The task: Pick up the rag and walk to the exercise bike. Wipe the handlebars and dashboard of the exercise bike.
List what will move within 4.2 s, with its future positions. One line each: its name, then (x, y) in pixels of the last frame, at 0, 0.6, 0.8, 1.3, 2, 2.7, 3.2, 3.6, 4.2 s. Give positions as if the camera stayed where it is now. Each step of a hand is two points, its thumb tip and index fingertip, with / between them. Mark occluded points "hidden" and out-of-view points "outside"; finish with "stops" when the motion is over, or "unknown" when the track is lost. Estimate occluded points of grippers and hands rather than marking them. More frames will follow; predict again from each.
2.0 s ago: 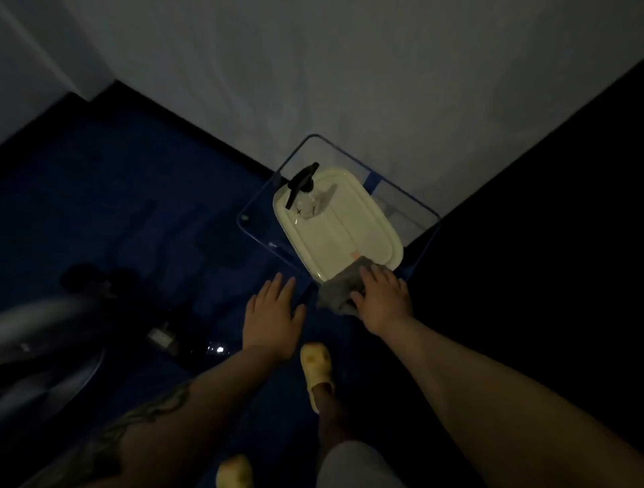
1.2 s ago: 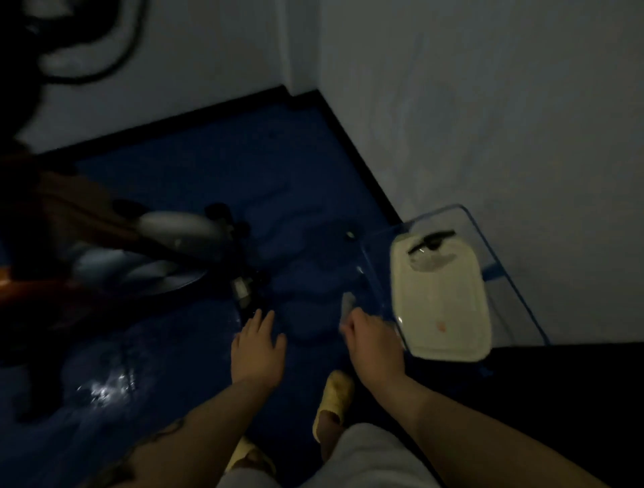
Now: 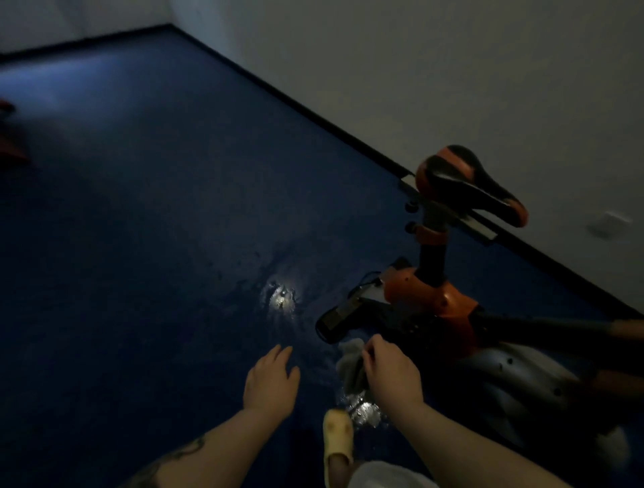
grey cloth rag: (352, 364) (311, 232) (313, 194) (347, 150) (408, 115) (493, 126) (573, 144) outside outside
left hand: (296, 362)/(288, 341) (257, 233)/(254, 226) (257, 192)/(257, 189) (327, 143)/(331, 141) (394, 105)/(400, 107) (497, 118)/(508, 123) (589, 137)/(603, 145) outside outside
right hand: (364, 348)/(369, 353) (323, 216)/(327, 221) (324, 190)/(327, 194) (358, 144)/(359, 149) (416, 115)/(412, 119) (505, 127)/(499, 128) (584, 147)/(577, 147) outside outside

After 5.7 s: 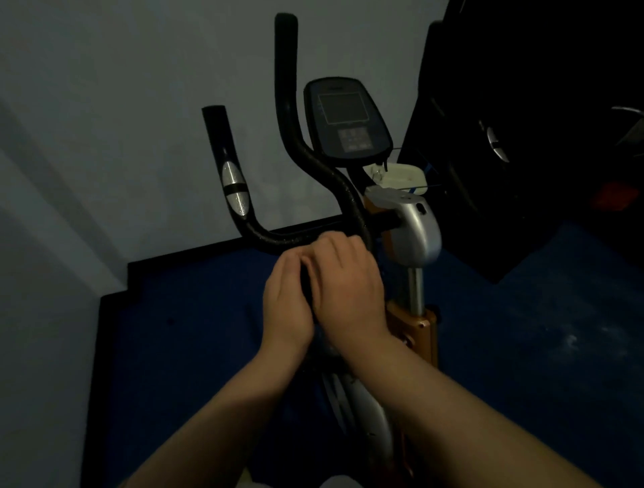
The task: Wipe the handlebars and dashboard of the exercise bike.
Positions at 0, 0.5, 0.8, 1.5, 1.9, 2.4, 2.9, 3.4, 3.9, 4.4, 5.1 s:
grey cloth rag: hidden (339, 268) (335, 257) (397, 279) (352, 256) (365, 262) (352, 239) (380, 216) (356, 217) (374, 223) (367, 201)
left hand: (293, 254)/(325, 253) (308, 242)/(330, 246) (306, 244)/(329, 247) (306, 244)/(331, 246) (305, 245)/(326, 246) (305, 245)/(330, 248) (297, 255)/(322, 248) (312, 249)/(323, 245) (331, 236)/(341, 231) (337, 224)/(343, 217) (323, 224)/(334, 214)
right hand: (312, 256)/(312, 257) (347, 243)/(347, 244) (343, 237)/(350, 247) (412, 289)/(414, 318) (347, 243)/(340, 234) (358, 249)/(358, 252) (342, 234)/(347, 232) (379, 206)/(383, 207) (347, 205)/(354, 203) (362, 211)/(362, 214) (347, 195)/(349, 182)

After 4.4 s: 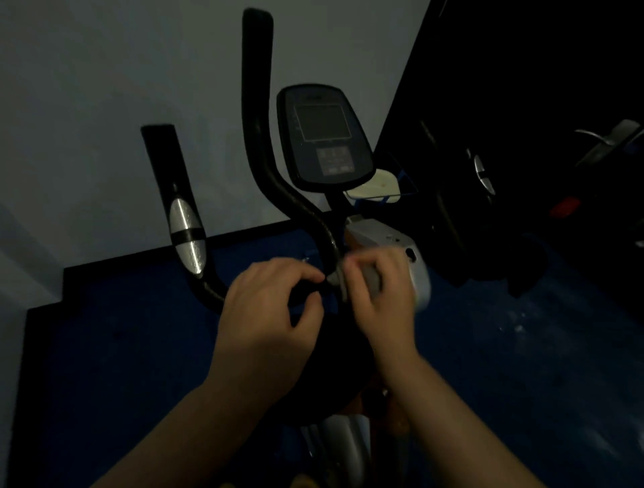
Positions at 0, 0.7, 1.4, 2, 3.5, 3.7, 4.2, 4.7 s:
grey cloth rag: (360, 280) (354, 256) (370, 310) (339, 229) (283, 198) (275, 202) (263, 166) (281, 187)
left hand: (320, 296)/(327, 280) (301, 290)/(315, 277) (302, 290)/(316, 280) (310, 293)/(314, 276) (218, 167)/(228, 155) (214, 145)/(220, 136) (203, 142)/(212, 140) (202, 140)/(216, 143)
right hand: (346, 265)/(347, 267) (330, 250)/(332, 231) (337, 302)/(350, 300) (320, 212)/(333, 219) (265, 183)/(284, 180) (254, 171)/(274, 172) (252, 126)/(269, 138) (266, 169)/(285, 172)

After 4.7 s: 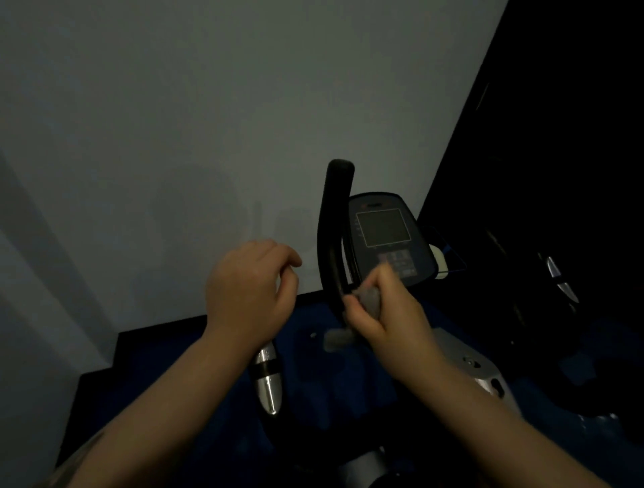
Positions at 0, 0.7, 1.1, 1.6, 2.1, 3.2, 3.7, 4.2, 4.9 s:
grey cloth rag: (357, 314) (385, 332) (407, 365) (428, 421) (396, 370) (334, 266) (344, 242) (367, 185) (326, 178)
left hand: (283, 266)/(294, 266) (285, 266)/(295, 265) (297, 266)/(312, 263) (377, 332)/(388, 319) (372, 331)/(390, 312) (260, 242)/(273, 231) stops
right hand: (343, 296)/(361, 298) (371, 301)/(379, 306) (388, 350)/(404, 353) (405, 381)/(423, 386) (390, 335)/(402, 337) (324, 236)/(346, 234) (334, 219)/(353, 224) (372, 146)/(374, 159) (309, 188)/(318, 180)

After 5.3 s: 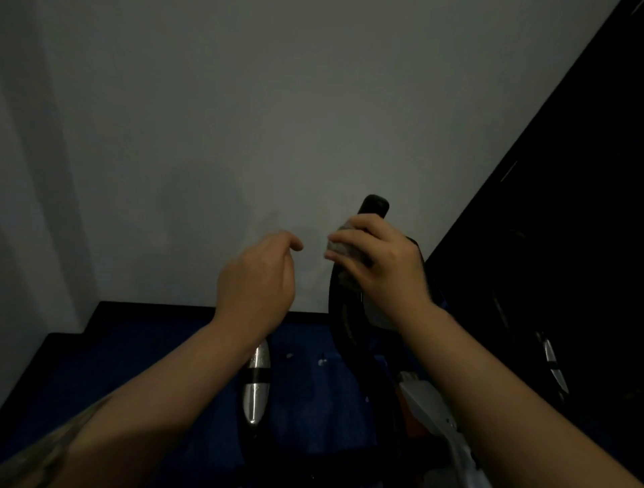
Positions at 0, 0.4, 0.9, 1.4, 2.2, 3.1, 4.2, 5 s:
grey cloth rag: (347, 244) (374, 260) (372, 239) (353, 303) (433, 428) (439, 451) (437, 479) outside
left hand: (281, 252)/(296, 246) (279, 251)/(295, 246) (278, 252)/(295, 246) (278, 253)/(297, 248) (374, 391)/(398, 374) (365, 425)/(397, 378) (365, 422)/(400, 380) (265, 386)/(279, 381)
right hand: (328, 252)/(334, 240) (362, 245)/(369, 242) (377, 222)/(382, 227) (354, 272)/(362, 274) (420, 399)/(424, 395) (446, 477)/(428, 428) (443, 465)/(435, 425) (351, 467)/(330, 413)

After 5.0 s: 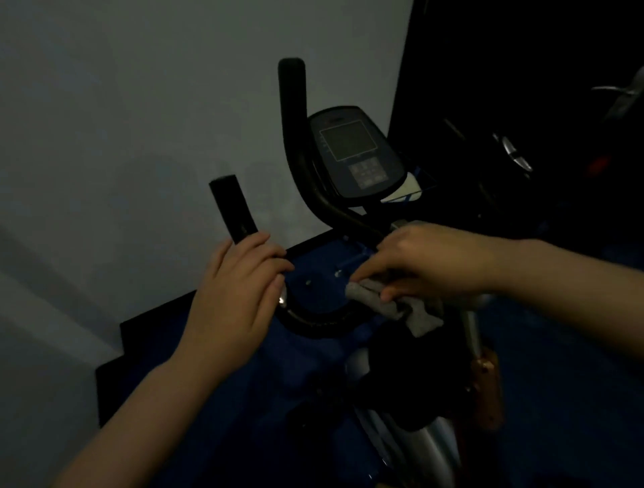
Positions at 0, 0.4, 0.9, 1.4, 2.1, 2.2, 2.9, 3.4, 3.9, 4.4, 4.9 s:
grey cloth rag: (394, 303) (351, 302) (351, 296) (274, 277) (231, 217) (229, 229) (277, 311) (309, 306) (358, 292) (364, 297) (338, 297)
left hand: (277, 274)/(290, 270) (274, 278)/(289, 276) (273, 278)/(290, 274) (216, 216)/(233, 182) (189, 185)/(224, 164) (181, 178)/(227, 163) (268, 253)/(293, 250) (274, 248)/(269, 259) stops
right hand: (374, 296)/(341, 271) (349, 314)/(329, 287) (352, 298)/(328, 268) (264, 289)/(292, 249) (242, 203)/(251, 200) (235, 210)/(258, 201) (298, 289)/(325, 265) (322, 299)/(359, 302) (366, 290)/(383, 294) (357, 300)/(379, 316) (339, 277)/(345, 292)

